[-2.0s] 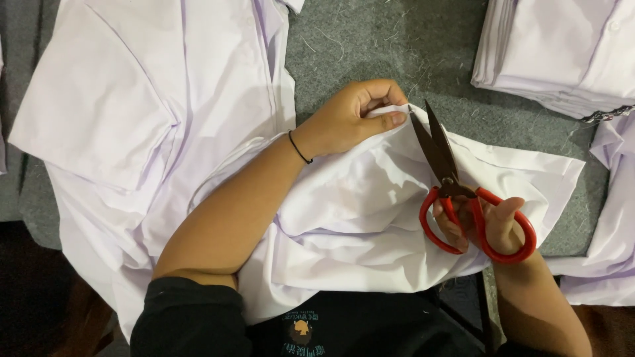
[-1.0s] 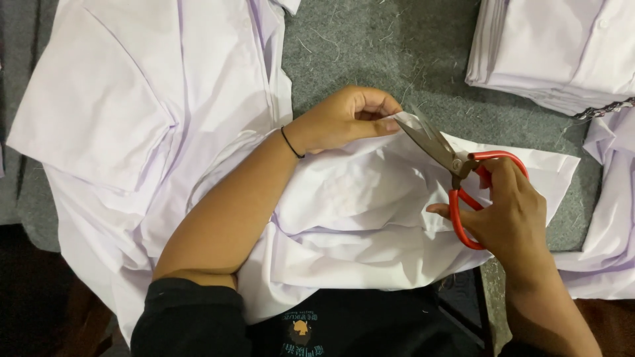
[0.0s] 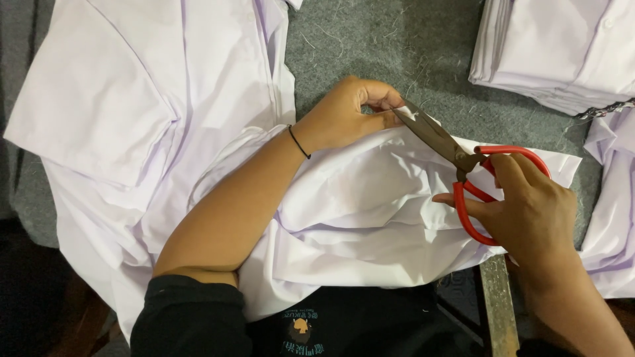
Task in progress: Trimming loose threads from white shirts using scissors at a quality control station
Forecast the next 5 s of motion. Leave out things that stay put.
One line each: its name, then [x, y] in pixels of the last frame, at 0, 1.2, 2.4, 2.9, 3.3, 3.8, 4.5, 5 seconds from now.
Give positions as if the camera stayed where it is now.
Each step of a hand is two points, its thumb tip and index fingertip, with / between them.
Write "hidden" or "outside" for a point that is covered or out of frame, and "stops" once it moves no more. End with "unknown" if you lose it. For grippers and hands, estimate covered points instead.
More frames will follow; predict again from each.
red-handled scissors: [465, 163] [471, 162] [470, 113] [463, 105] [459, 106] [458, 108] [458, 110] [465, 82]
left hand: [405, 119]/[407, 116] [402, 107]/[405, 109] [390, 85]/[391, 94] [379, 90]/[385, 73] [381, 97]/[388, 72] [375, 101]/[386, 75] [373, 97]/[387, 78] [383, 95]/[393, 80]
right hand: [431, 199]/[496, 176] [454, 193]/[479, 163] [468, 161]/[482, 100] [458, 147]/[485, 95] [454, 146]/[475, 95] [457, 147]/[473, 98] [458, 146]/[474, 97] [451, 128]/[477, 82]

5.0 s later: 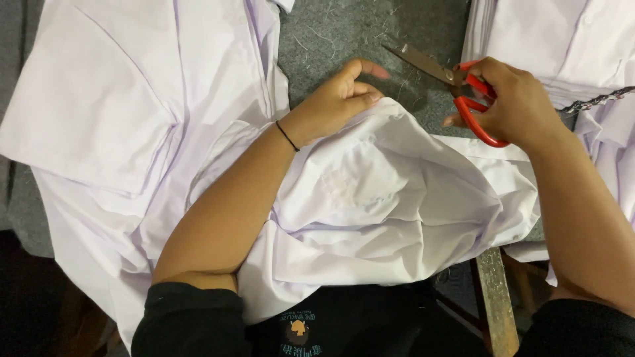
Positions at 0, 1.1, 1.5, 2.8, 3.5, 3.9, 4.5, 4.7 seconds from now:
red-handled scissors: [454, 79] [396, 64] stops
white shirt: [372, 208] [390, 224] [392, 216] [389, 199] [382, 193] [380, 195] stops
left hand: [376, 95]/[385, 80] [378, 161]/[421, 137] [348, 110]/[391, 85] [399, 104]/[401, 115] [393, 104]/[396, 112] [390, 101]/[394, 112] [388, 100]/[392, 109] [387, 98]/[392, 107]
right hand: [443, 124]/[467, 79] [406, 94]/[413, 78] [450, 144]/[438, 136] [413, 123]/[419, 107] [407, 107]/[409, 108] [408, 104]/[408, 108] stops

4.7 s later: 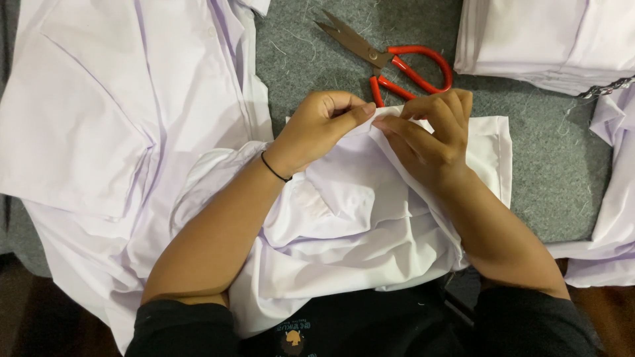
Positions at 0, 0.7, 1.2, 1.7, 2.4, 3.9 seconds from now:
left hand: [365, 110]/[372, 119] [365, 110]/[371, 120] [363, 110]/[370, 119] [371, 135]/[373, 118] [371, 130]/[377, 123] [383, 132]/[379, 129]
right hand: [382, 114]/[383, 122] [383, 112]/[384, 121] [374, 114]/[379, 115] [375, 128]/[377, 122] [385, 143]/[386, 139] [429, 82]/[428, 77]

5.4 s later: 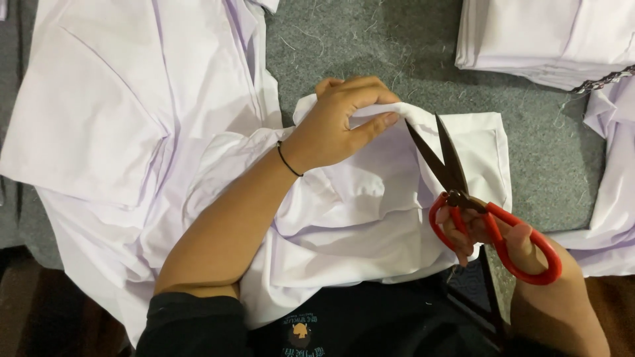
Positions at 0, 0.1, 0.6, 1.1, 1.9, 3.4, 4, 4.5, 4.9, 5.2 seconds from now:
red-handled scissors: [461, 200] [460, 201] [458, 199] [457, 199] [447, 196] [436, 194] [435, 193] [439, 197] stops
left hand: [397, 121]/[400, 112] [397, 119]/[399, 111] [397, 121]/[399, 112] [397, 121]/[403, 114] [394, 113]/[398, 124] [393, 110]/[394, 117] [390, 107]/[395, 117] [398, 117]/[400, 119] stops
right hand: [525, 231]/[459, 245] [532, 230]/[436, 220] [531, 228]/[434, 223] [532, 226]/[433, 222] [497, 237]/[425, 209] [435, 244]/[437, 194] [436, 243]/[436, 188] [507, 236]/[415, 210] [514, 236]/[418, 222] [526, 219]/[432, 238]

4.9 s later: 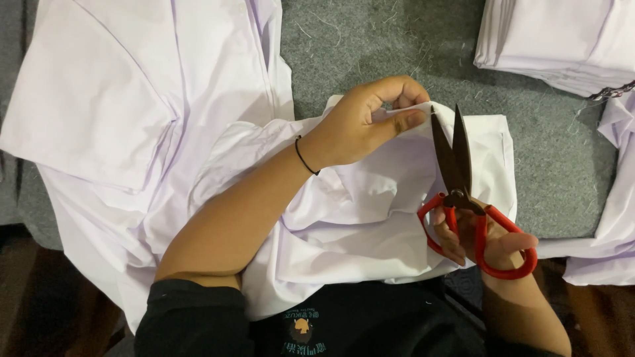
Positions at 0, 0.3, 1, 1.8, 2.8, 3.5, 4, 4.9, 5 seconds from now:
red-handled scissors: [460, 200] [462, 200] [461, 200] [456, 200] [480, 199] [482, 193] [487, 194] [505, 190] [504, 178]
left hand: [426, 114]/[427, 116] [420, 114]/[423, 112] [421, 118]/[422, 113] [415, 125]/[419, 123] [415, 121]/[419, 109] [415, 108]/[423, 106] [421, 111]/[418, 112] [412, 125]/[414, 94] [414, 123]/[413, 93]
right hand: [536, 245]/[433, 224] [545, 227]/[444, 241] [539, 220]/[438, 240] [533, 224]/[429, 235] [552, 241]/[448, 234] [544, 233]/[447, 219] [535, 245]/[450, 209] [480, 245]/[510, 186] [475, 228]/[519, 181]

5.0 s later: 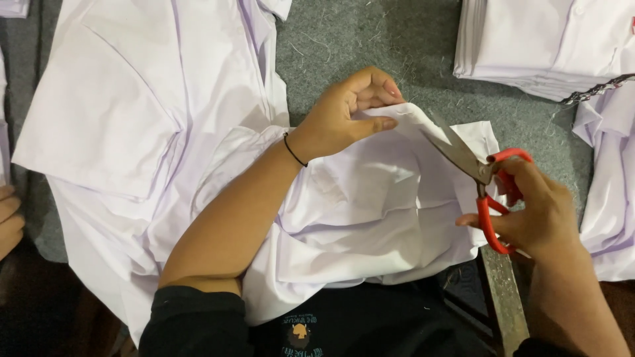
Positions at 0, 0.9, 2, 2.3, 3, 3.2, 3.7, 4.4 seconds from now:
red-handled scissors: [483, 175] [489, 125] [463, 135] stops
left hand: [396, 125]/[393, 99] [398, 126]/[402, 119] [392, 127]/[405, 125] [391, 127]/[404, 125] [393, 129]/[404, 126] [392, 128]/[405, 121] [395, 128]/[404, 125] [393, 123]/[401, 116]
right hand: [461, 222]/[497, 176] [485, 177]/[516, 108] [457, 180]/[484, 122] [454, 181]/[483, 124] [450, 175]/[492, 133] [450, 187]/[483, 126] [448, 189]/[477, 135] [446, 181]/[481, 134]

